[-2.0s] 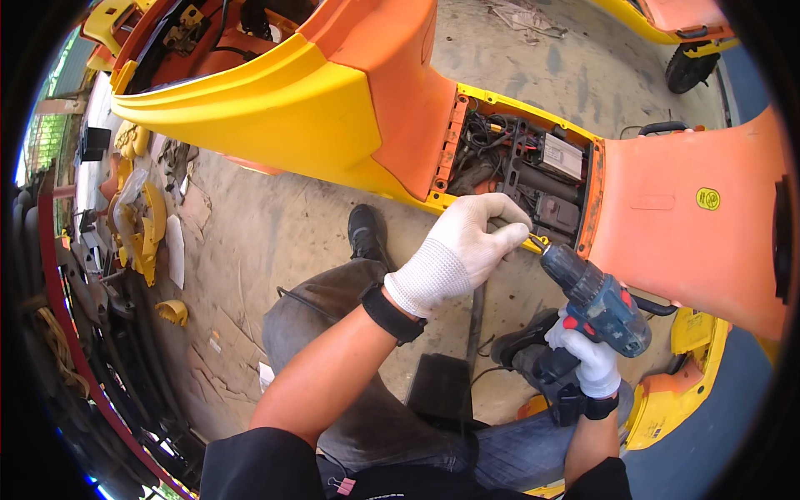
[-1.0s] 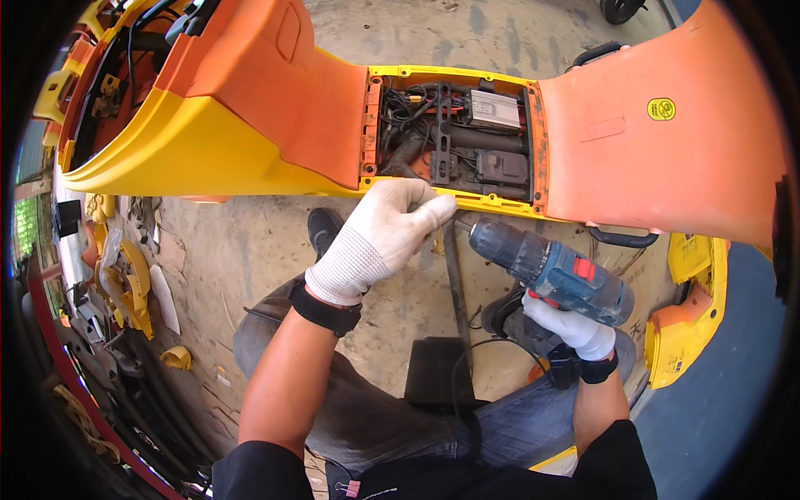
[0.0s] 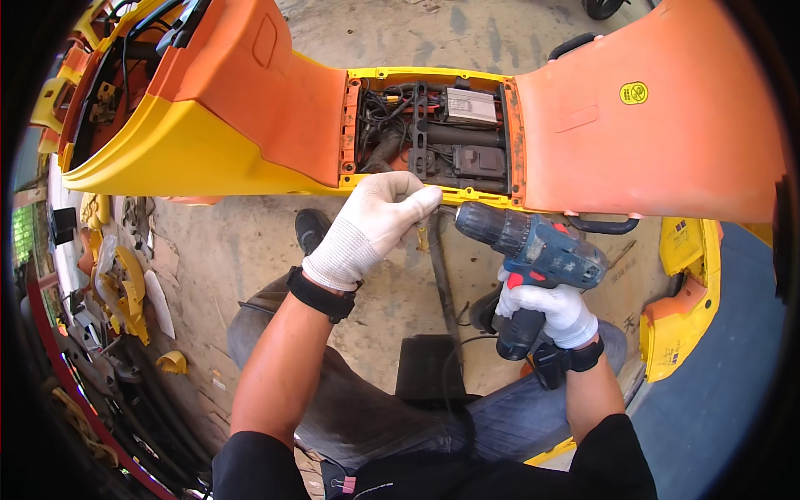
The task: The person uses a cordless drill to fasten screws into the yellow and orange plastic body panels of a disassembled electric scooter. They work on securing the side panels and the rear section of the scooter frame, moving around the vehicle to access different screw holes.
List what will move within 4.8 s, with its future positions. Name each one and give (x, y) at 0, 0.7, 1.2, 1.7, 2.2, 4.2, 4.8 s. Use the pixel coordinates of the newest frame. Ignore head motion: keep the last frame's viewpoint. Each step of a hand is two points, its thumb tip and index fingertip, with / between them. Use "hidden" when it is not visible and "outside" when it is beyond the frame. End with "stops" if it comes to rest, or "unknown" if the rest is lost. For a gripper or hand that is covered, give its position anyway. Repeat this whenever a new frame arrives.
blue cordless drill: (540, 256) (553, 248) (576, 145) (549, 111) (546, 103) (557, 36) (566, 264)
left hand: (437, 192)/(429, 212) (406, 142)/(439, 188) (442, 170)/(438, 190) (429, 163)/(426, 179) (424, 151)/(423, 171) (399, 143)/(401, 165) (411, 235)/(400, 240)
right hand: (515, 294)/(507, 275) (526, 279)/(519, 260) (546, 156)/(546, 154) (524, 114)/(528, 119) (522, 107)/(526, 111) (538, 65)/(539, 76) (540, 290)/(539, 277)

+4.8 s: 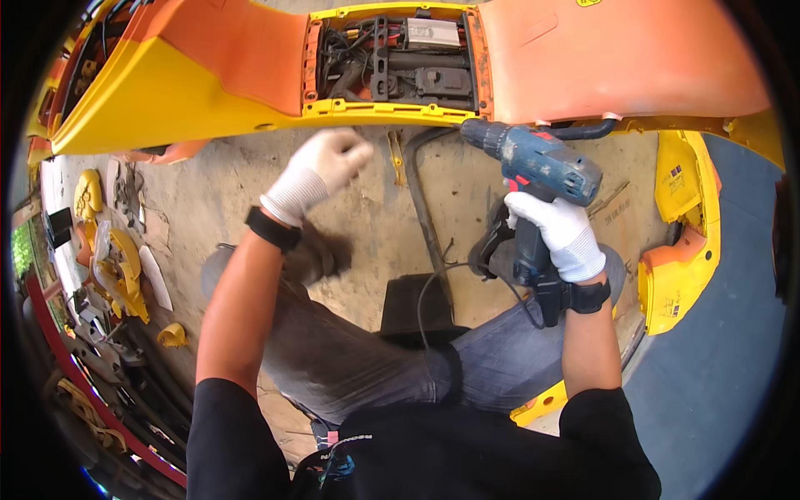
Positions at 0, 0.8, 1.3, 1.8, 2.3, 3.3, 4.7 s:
blue cordless drill: (540, 172) (502, 202) (485, 252) (346, 304) (203, 281) (158, 250) (193, 261)
black plastic storage bin: (418, 309) (419, 324) (389, 314) (283, 259) (199, 233) (191, 240) (174, 234)
left hand: (371, 153)/(363, 162) (406, 343)/(407, 343) (364, 330)/(370, 327) (245, 285)/(251, 273) (160, 253)/(161, 247) (215, 225)/(223, 222) (258, 226)/(266, 228)
right hand: (513, 200)/(512, 190) (486, 232)/(488, 223) (467, 291)/(468, 275) (335, 343)/(339, 319) (201, 326)/(210, 311) (154, 280)/(161, 270) (183, 289)/(198, 284)

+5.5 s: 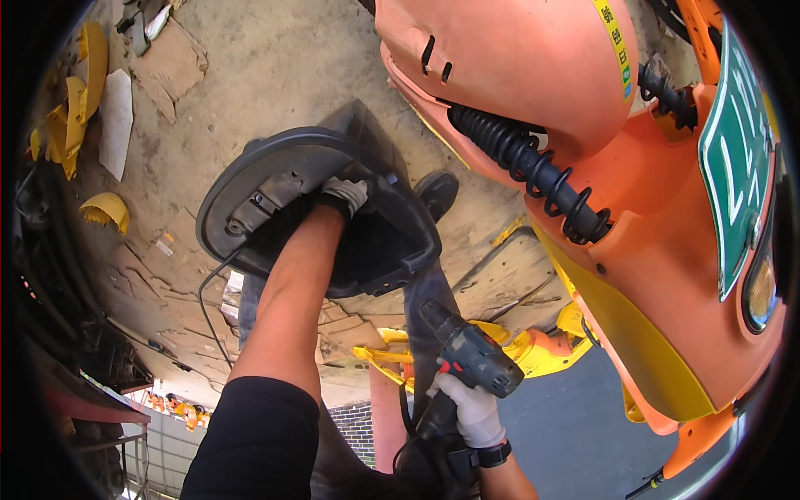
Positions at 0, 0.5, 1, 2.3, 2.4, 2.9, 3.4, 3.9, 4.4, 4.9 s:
blue cordless drill: (471, 359) (471, 357) (470, 356) (475, 354) (478, 357) (491, 394) outside (648, 477) hidden hidden
left hand: (360, 185)/(360, 187) (370, 194)/(358, 188) (370, 193)/(361, 189) (384, 189)/(376, 188) (386, 191)/(378, 190) (379, 248)/(373, 251) outside outside/(640, 495) unknown
right hand: (443, 378)/(443, 364) (441, 378)/(443, 364) (443, 376)/(443, 362) (448, 375)/(444, 366) (451, 377)/(444, 376) (459, 417)/(459, 395) outside outside/(628, 492) unknown

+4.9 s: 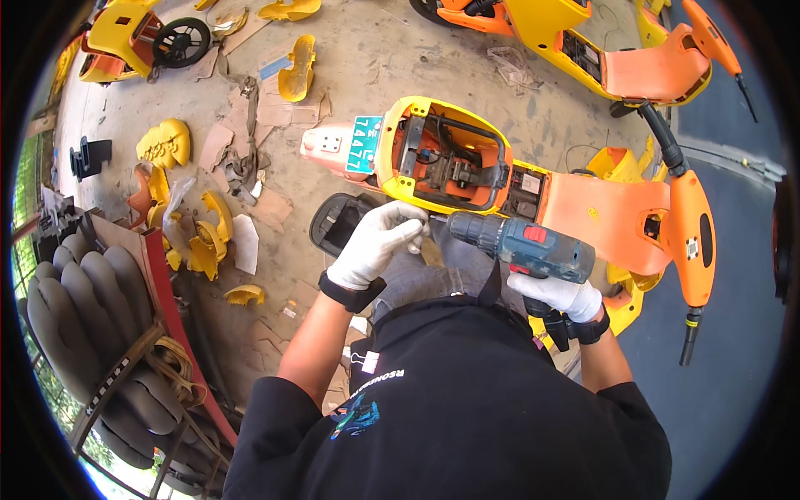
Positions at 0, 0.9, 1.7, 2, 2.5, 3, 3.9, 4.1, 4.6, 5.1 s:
blue cordless drill: (531, 249) (545, 240) (485, 225) (459, 192) (440, 161) (427, 152) (401, 142) (402, 146) (427, 159) (432, 193)
left hand: (419, 221)/(423, 217) (444, 226)/(446, 230) (409, 197)/(419, 196) (405, 183)/(410, 181) (403, 175)/(406, 175) (407, 177)/(406, 173) (384, 180)/(389, 175) stops
right hand: (514, 282)/(514, 256) (541, 272)/(531, 240) (498, 232)/(485, 207) (472, 202)/(463, 186) (455, 179)/(446, 170) (443, 169)/(434, 158) (425, 155)/(428, 149) (425, 158)/(428, 151) (439, 173)/(436, 161) (438, 173)/(433, 171)

